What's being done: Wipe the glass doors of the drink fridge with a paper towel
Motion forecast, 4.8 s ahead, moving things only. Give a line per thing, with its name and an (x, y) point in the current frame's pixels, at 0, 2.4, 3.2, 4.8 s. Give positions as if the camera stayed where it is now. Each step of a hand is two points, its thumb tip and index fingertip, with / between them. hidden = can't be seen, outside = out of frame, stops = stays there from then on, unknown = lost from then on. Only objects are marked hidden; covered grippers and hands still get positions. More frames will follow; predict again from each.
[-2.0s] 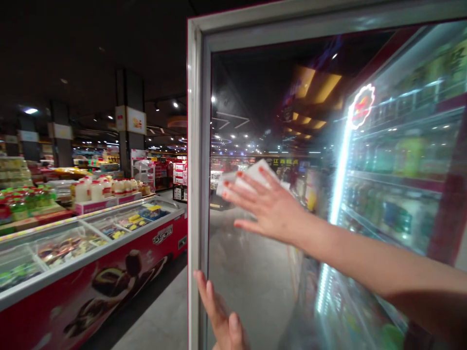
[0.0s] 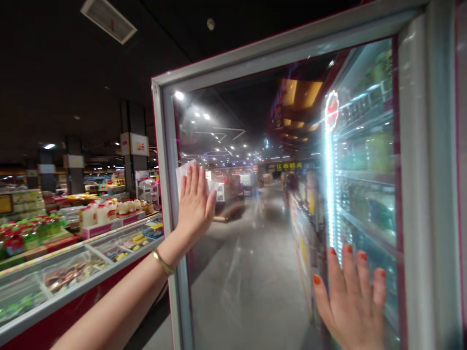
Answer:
white paper towel: (191, 182) (273, 123) (328, 113) (238, 322)
left hand: (224, 211)/(217, 183) (321, 165)/(319, 122) (360, 161)/(394, 129) (265, 343)/(270, 319)
right hand: (316, 278)/(333, 254) (328, 287)/(351, 268) (322, 294)/(334, 272) (335, 339)/(357, 326)

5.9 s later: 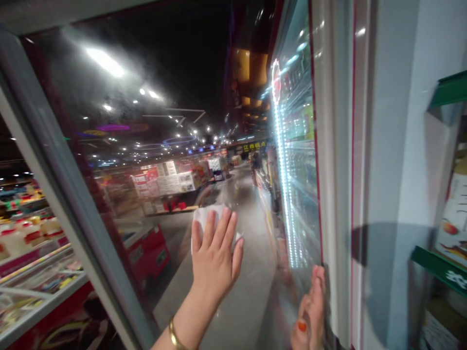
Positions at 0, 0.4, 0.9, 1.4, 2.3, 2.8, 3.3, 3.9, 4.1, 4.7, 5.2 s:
white paper towel: (215, 229) (233, 253) (148, 277) (153, 263) (138, 220) (172, 202) (202, 192) (257, 251) (223, 163) (269, 174) (282, 239)
left hand: (245, 243)/(240, 218) (259, 266)/(266, 243) (182, 274)/(156, 260) (186, 265)/(153, 253) (172, 225)/(142, 209) (199, 208)/(173, 188) (221, 208)/(210, 181) (268, 255)/(286, 236) (250, 192)/(253, 160) (279, 204)/(292, 176) (221, 267)/(210, 237)
right hand: (300, 320)/(315, 281) (319, 325)/(329, 284) (268, 289)/(271, 270) (255, 280)/(257, 264) (275, 276)/(280, 261) (272, 271)/(276, 257) (274, 276)/(277, 257) (279, 281)/(288, 260) (274, 279)/(286, 262) (292, 299)/(315, 276) (254, 261)/(267, 222)

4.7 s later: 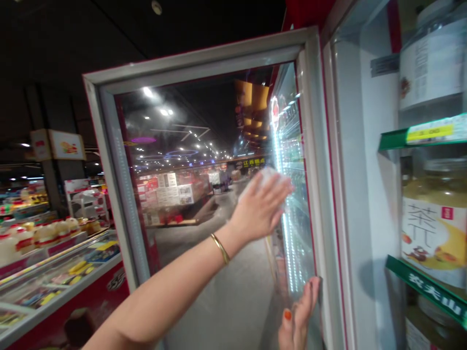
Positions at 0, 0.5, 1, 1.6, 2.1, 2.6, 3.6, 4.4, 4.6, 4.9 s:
white paper towel: (267, 191) (277, 247) (266, 241) (273, 178) (254, 178) (274, 233) (242, 328) (232, 260) (276, 214) (219, 265)
left hand: (275, 216)/(285, 193) (223, 271)/(217, 242) (188, 282)/(178, 263) (191, 279)/(181, 261) (191, 277)/(181, 259) (191, 277)/(180, 260) (189, 275)/(178, 259) (192, 277)/(181, 259) (192, 277)/(182, 259) (187, 283)/(168, 269)
right hand: (287, 310)/(308, 287) (252, 266)/(265, 231) (255, 251)/(252, 231) (243, 191)/(256, 164) (223, 205)/(232, 173) (248, 248)/(261, 224) (231, 345)/(236, 309) (222, 283)/(216, 252) (246, 241)/(248, 216) (211, 284)/(198, 261)

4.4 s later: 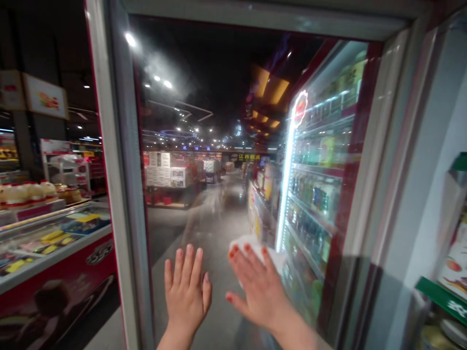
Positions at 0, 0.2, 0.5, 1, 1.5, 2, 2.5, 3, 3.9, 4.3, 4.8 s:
white paper towel: (255, 259) (319, 219) (242, 263) (216, 240) (187, 195) (274, 204) (321, 251) (283, 253) (253, 287) (281, 252) (242, 263)
left hand: (205, 270)/(201, 252) (206, 270)/(202, 252) (198, 276)/(185, 261) (193, 288)/(174, 277) (184, 312)/(158, 301) (189, 298)/(180, 281) (205, 285)/(199, 271) (208, 285)/(199, 268) (205, 288)/(197, 274) stops
right hand: (240, 281)/(240, 249) (272, 241)/(285, 215) (231, 282)/(219, 256) (204, 263)/(187, 248) (171, 245)/(155, 222) (238, 232)/(237, 207) (284, 267)/(308, 249) (260, 273)/(272, 251) (246, 300)/(251, 273) (259, 270)/(273, 246) (239, 274)/(244, 245)

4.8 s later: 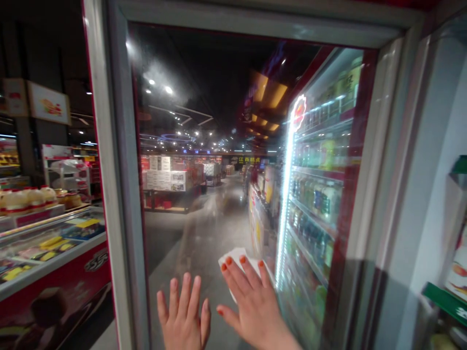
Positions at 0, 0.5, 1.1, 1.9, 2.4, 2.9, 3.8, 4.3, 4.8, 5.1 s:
white paper towel: (242, 270) (255, 268) (274, 255) (263, 269) (274, 257) (293, 229) (288, 280) (320, 303) (337, 329) outside
left hand: (208, 296)/(199, 281) (206, 295)/(198, 280) (205, 292)/(199, 275) (206, 287)/(198, 270) (207, 287)/(198, 271) (210, 288)/(200, 272) (206, 310)/(196, 289) outside/(187, 340) outside outside
right hand: (240, 282)/(244, 251) (243, 281)/(245, 250) (255, 272)/(265, 240) (247, 279)/(257, 245) (254, 265)/(260, 239) (265, 244)/(273, 217) (273, 289)/(276, 264) (289, 317)/(303, 289) (312, 339)/(333, 315) outside

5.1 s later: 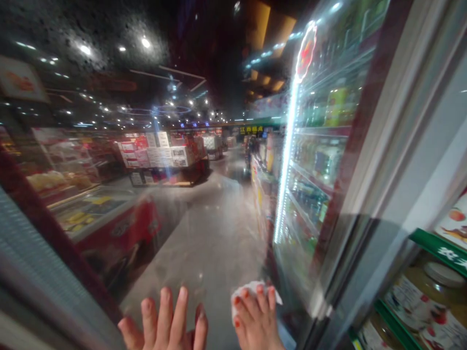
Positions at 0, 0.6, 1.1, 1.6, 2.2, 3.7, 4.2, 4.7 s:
white paper towel: (255, 301) (308, 291) (311, 251) (276, 219) (208, 236) (199, 106) (256, 88) (287, 191)
left hand: (198, 304)/(184, 292) (201, 294)/(184, 282) (203, 283)/(188, 273) (206, 276)/(193, 264) (204, 272)/(192, 257) (199, 266)/(189, 261) (198, 263)/(187, 256) (199, 264)/(186, 255)
right hand: (253, 307)/(248, 289) (285, 295)/(303, 281) (288, 258)/(310, 242) (258, 237)/(264, 218) (207, 240)/(185, 224) (181, 166)/(149, 135) (225, 130)/(223, 77) (268, 206)/(276, 181)

